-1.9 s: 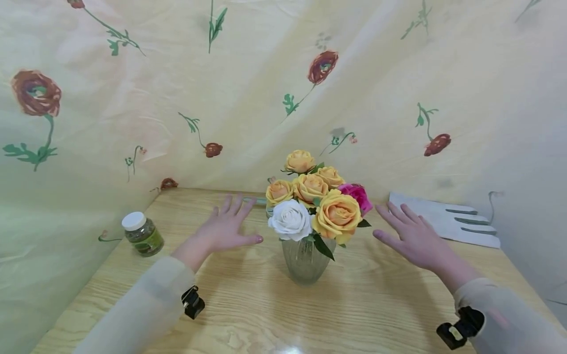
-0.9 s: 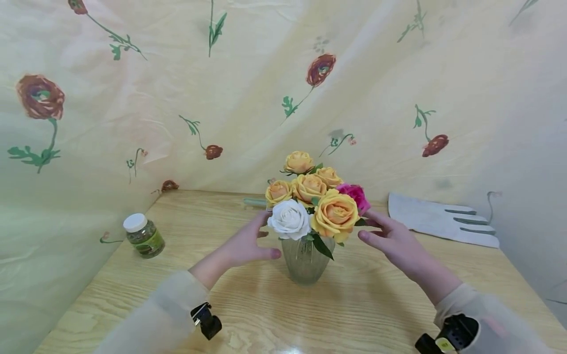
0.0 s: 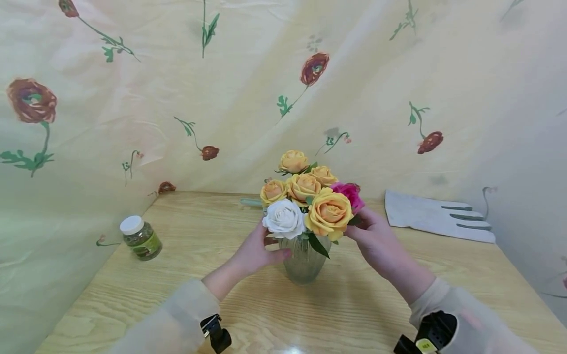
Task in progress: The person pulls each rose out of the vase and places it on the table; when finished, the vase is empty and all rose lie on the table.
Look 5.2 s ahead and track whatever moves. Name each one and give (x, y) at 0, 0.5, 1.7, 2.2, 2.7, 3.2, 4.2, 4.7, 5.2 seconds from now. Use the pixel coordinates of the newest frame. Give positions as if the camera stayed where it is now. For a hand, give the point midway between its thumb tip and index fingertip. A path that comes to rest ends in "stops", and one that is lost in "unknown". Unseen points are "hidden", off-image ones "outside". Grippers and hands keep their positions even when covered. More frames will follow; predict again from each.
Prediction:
right hand: (345, 213) (342, 208) (350, 204) (350, 200) (360, 194) (353, 204) (338, 215) (343, 205) unknown

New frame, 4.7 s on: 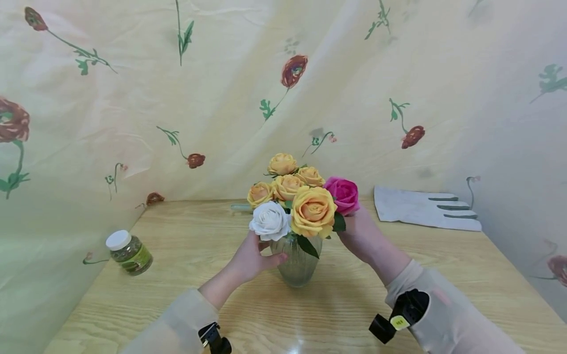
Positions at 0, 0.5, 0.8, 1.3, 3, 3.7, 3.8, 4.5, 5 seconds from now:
pink rose: (342, 195) (342, 195) (342, 195) (333, 187) (352, 171) (370, 160) (375, 159) (392, 156) (409, 154)

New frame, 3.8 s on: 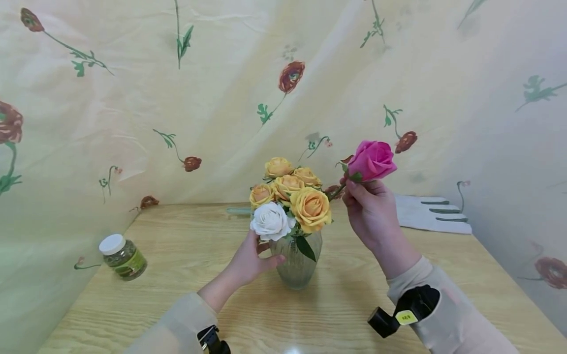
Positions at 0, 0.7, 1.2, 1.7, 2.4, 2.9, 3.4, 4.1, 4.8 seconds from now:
pink rose: (371, 162) (388, 159) (404, 157) (405, 159) (425, 148) (436, 146) (447, 141) (470, 124) (492, 121)
right hand: (358, 176) (374, 172) (386, 168) (389, 170) (406, 160) (413, 158) (423, 152) (442, 140) (466, 136)

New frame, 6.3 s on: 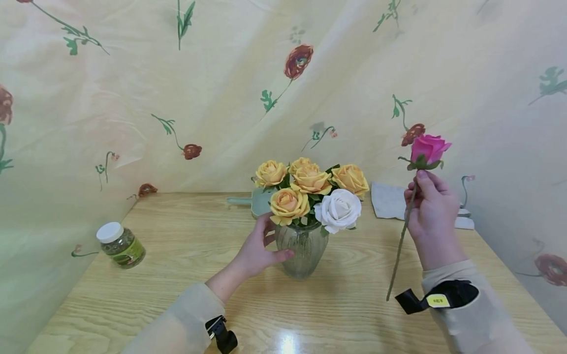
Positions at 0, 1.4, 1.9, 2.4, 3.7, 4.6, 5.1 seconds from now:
pink rose: (427, 154) (355, 257) (344, 261) (339, 265) (334, 271) stops
right hand: (427, 169) (360, 213) (349, 223) (342, 232) (339, 239) (354, 222) (356, 209)

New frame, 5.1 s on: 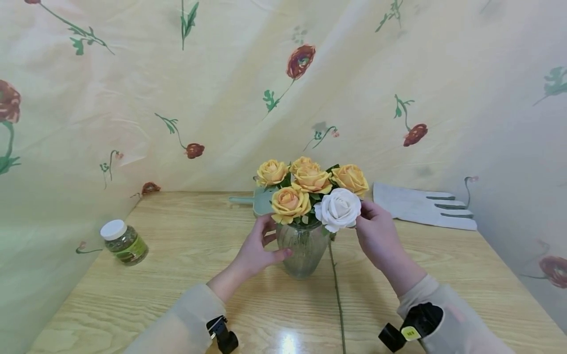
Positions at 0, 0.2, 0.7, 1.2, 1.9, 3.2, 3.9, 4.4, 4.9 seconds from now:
yellow rose with leaves: (350, 179) (350, 179) (350, 179) (350, 180) (365, 173) (414, 162) (437, 162) (466, 163) (483, 173)
right hand: (357, 208) (355, 206) (345, 195) (347, 186) (361, 180) (404, 170) (418, 168) (445, 168) (467, 177)

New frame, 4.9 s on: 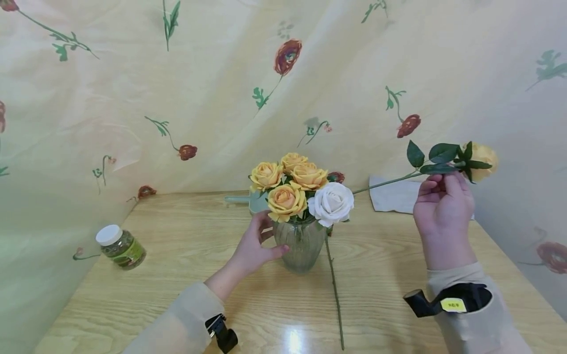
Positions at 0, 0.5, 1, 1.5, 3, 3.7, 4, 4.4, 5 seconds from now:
yellow rose with leaves: (475, 162) (494, 169) (458, 174) (405, 187) (350, 248) stops
right hand: (458, 167) (478, 173) (455, 184) (406, 197) (356, 228) (356, 231) (358, 229) (359, 224) (356, 219)

